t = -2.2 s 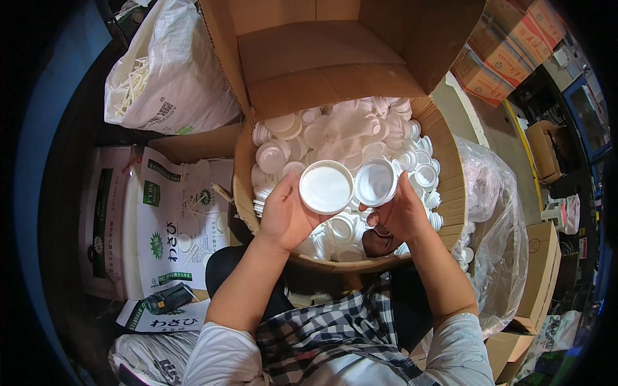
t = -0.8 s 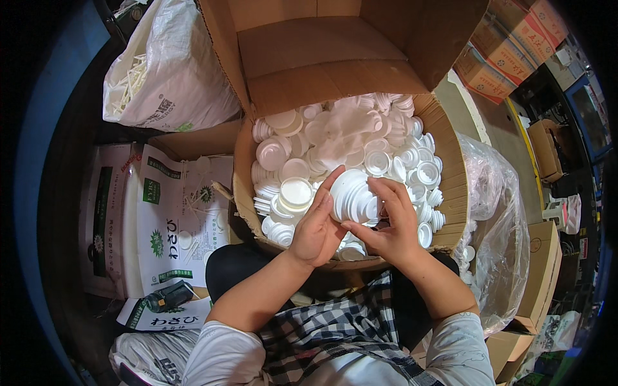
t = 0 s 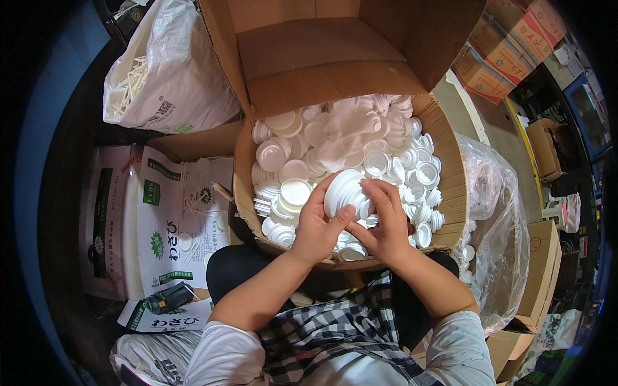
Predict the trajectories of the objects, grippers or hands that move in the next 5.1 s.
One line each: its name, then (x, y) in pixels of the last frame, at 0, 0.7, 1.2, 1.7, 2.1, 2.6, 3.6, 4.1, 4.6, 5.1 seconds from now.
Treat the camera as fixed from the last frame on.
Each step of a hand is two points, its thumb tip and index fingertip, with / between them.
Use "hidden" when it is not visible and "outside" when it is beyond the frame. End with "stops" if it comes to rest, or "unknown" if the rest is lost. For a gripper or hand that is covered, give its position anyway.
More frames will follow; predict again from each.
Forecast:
white shallow round lid: (344, 192) (359, 209) (469, 186) hidden hidden hidden hidden hidden hidden hidden
white stepped plastic cap: (351, 198) (365, 216) (486, 190) hidden hidden hidden hidden hidden hidden hidden
white shallow round lid: (295, 193) (295, 193) (295, 193) (300, 194) (320, 167) (336, 175) (333, 185) (346, 186) stops
white stepped plastic cap: hidden hidden hidden hidden (382, 180) (377, 177) (382, 179) (371, 190) (365, 193) (359, 192)
left hand: (353, 208)/(343, 175) (366, 228)/(357, 201) (306, 161)/(309, 158) (290, 193)/(278, 184) (301, 165)/(308, 158) (298, 169)/(331, 160) (297, 167)/(333, 161) (324, 182)/(338, 165) (337, 193)/(344, 171) (342, 193)/(343, 172)
right hand: (349, 222)/(369, 179) (390, 176)/(367, 196) (441, 160)/(418, 149) (343, 225)/(355, 214) (386, 178)/(385, 165) (407, 169)/(378, 164) (378, 199)/(380, 167) (361, 215)/(382, 173) (354, 219)/(379, 174) (349, 220)/(373, 172)

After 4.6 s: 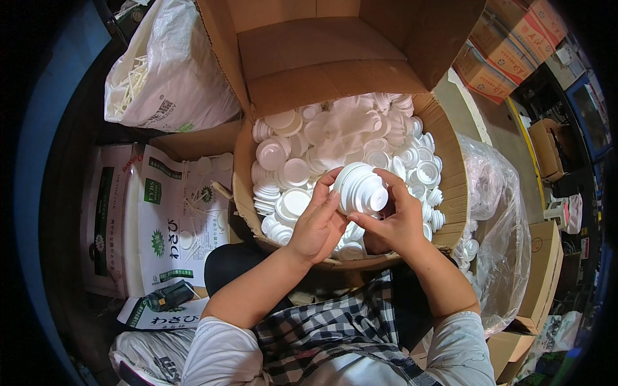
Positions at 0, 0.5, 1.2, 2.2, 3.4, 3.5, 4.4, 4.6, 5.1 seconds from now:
white shallow round lid: (352, 184) (349, 184) (362, 199) (510, 234) hidden hidden hidden hidden hidden
white stepped plastic cap: (365, 192) (359, 191) (365, 208) (513, 235) hidden hidden hidden hidden hidden
white shallow round lid: (294, 206) (294, 206) (294, 206) (299, 201) (337, 181) (337, 184) (318, 180) (328, 189) (336, 188)
white stepped plastic cap: hidden hidden hidden (363, 192) (381, 171) (382, 173) (375, 176) (380, 177) (348, 197)
left hand: (336, 191)/(342, 170) (339, 191)/(342, 171) (368, 223)/(358, 194) (298, 203)/(282, 190) (299, 173)/(333, 163) (299, 175)/(332, 163) (292, 166)/(318, 160) (294, 169)/(333, 164) (320, 182)/(343, 165)
right hand: (352, 218)/(378, 173) (348, 219)/(371, 170) (395, 169)/(369, 187) (361, 173)/(355, 177) (394, 163)/(381, 154) (397, 163)/(382, 153) (394, 183)/(385, 157) (377, 199)/(390, 159) (350, 224)/(363, 190)

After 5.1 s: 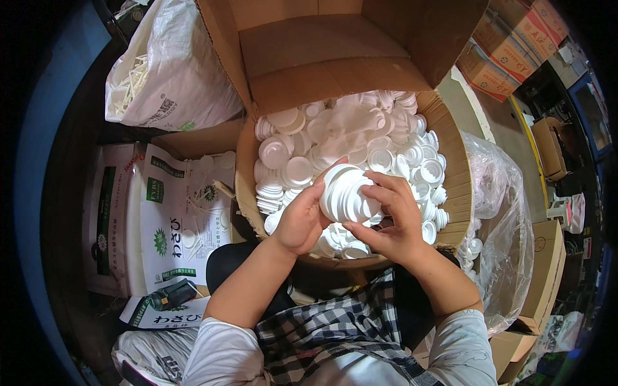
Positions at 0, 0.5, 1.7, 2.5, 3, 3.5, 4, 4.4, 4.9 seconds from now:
white shallow round lid: (340, 188) (340, 192) (360, 191) (517, 240) hidden hidden hidden hidden hidden
white stepped plastic cap: (351, 197) (349, 198) (364, 198) (518, 242) hidden hidden hidden hidden hidden
left hand: (323, 181)/(346, 163) (326, 181)/(346, 165) (350, 198)/(348, 183) (379, 227)/(383, 229) (364, 225)/(366, 221) (361, 216)/(363, 211) (259, 150)/(272, 152) (290, 155)/(296, 153) (288, 154)/(294, 153)
right hand: (354, 224)/(367, 190) (349, 224)/(362, 190) (387, 157)/(358, 174) (352, 148)/(347, 136) (299, 132)/(279, 114) (369, 183)/(345, 172) (349, 198)/(351, 174) (360, 175)/(361, 171) (309, 235)/(300, 198)

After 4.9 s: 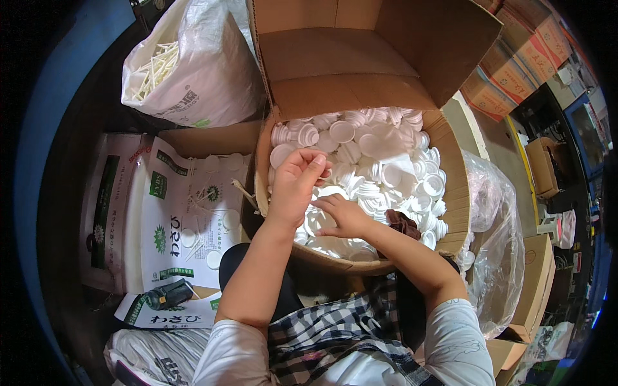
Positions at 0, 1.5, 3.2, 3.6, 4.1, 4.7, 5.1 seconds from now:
white shallow round lid: hidden (360, 183) (372, 188) (363, 189) (385, 205) (381, 195) (385, 203)
white stepped plastic cap: hidden (388, 179) (380, 196) (367, 194) (388, 213) (383, 201) (387, 211)
left hand: (319, 158)/(323, 157) (334, 178)/(355, 161) (355, 190)/(368, 172) (372, 203)/(362, 175) (386, 229)/(382, 195) (377, 214)/(368, 194) (389, 231)/(376, 197)
right hand: (320, 239)/(313, 203) (418, 177)/(390, 165) (377, 220)/(393, 176) (369, 221)/(383, 179) (417, 179)/(392, 192) (412, 178)/(386, 178) (415, 172)/(388, 189)

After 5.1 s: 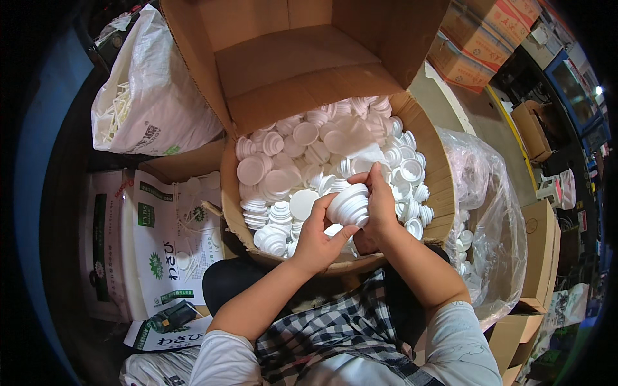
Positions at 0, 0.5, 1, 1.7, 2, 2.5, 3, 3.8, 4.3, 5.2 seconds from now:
white shallow round lid: (348, 202) (343, 212) (521, 156) hidden hidden hidden hidden hidden hidden hidden
white stepped plastic cap: (352, 209) (348, 219) (514, 156) hidden hidden hidden hidden hidden hidden hidden
white shallow round lid: (304, 205) (304, 205) (304, 205) (301, 202) (312, 176) (309, 198) (307, 195) (313, 195) (306, 194) (323, 199)
white stepped plastic cap: hidden hidden hidden hidden hidden (313, 169) (375, 179) (370, 180) (367, 183) (333, 202)
left hand: (356, 230)/(338, 196) (354, 234)/(334, 207) (257, 169)/(266, 163) (245, 168)/(255, 162) (254, 169)/(262, 163) (280, 177)/(309, 172) (280, 187)/(307, 170) (284, 186)/(311, 167) (296, 188)/(300, 179) (302, 192)/(330, 186)
right hand: (376, 164)/(351, 186) (363, 169)/(348, 194) (411, 145)/(393, 138) (304, 206)/(312, 197) (315, 168)/(316, 175) (318, 213)/(315, 190) (392, 168)/(382, 155) (395, 166)/(364, 166) (385, 188)/(368, 157) (338, 226)/(339, 185)

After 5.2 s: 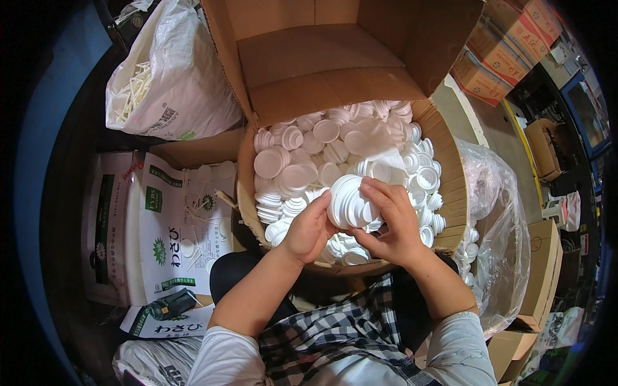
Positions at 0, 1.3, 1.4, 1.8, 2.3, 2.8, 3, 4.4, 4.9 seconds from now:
white shallow round lid: (346, 199) (371, 206) (369, 211) (361, 211) (417, 164) hidden hidden hidden hidden
white stepped plastic cap: (356, 204) (375, 216) (373, 220) (367, 218) (416, 170) hidden hidden hidden hidden
thin translucent white sheet: (376, 146) (376, 146) (376, 146) (376, 146) (376, 146) (376, 146) (376, 152) (387, 106) (387, 106)
small white plastic disc: hidden hidden hidden hidden hidden (111, 215) (125, 244) (170, 228) (170, 228)
left hand: (325, 190)/(352, 186) (375, 233)/(369, 198) (373, 234)/(366, 203) (365, 222)/(359, 201) (302, 179)/(322, 178) (206, 164)/(223, 158) (207, 166)/(223, 160) (229, 166)/(244, 163) (235, 168)/(250, 165)
right hand: (358, 228)/(366, 187) (403, 177)/(377, 191) (402, 179)/(377, 198) (395, 170)/(363, 190) (424, 171)/(405, 160) (374, 167)/(367, 166) (335, 172)/(336, 160) (327, 115)/(330, 99) (342, 118)/(340, 104)

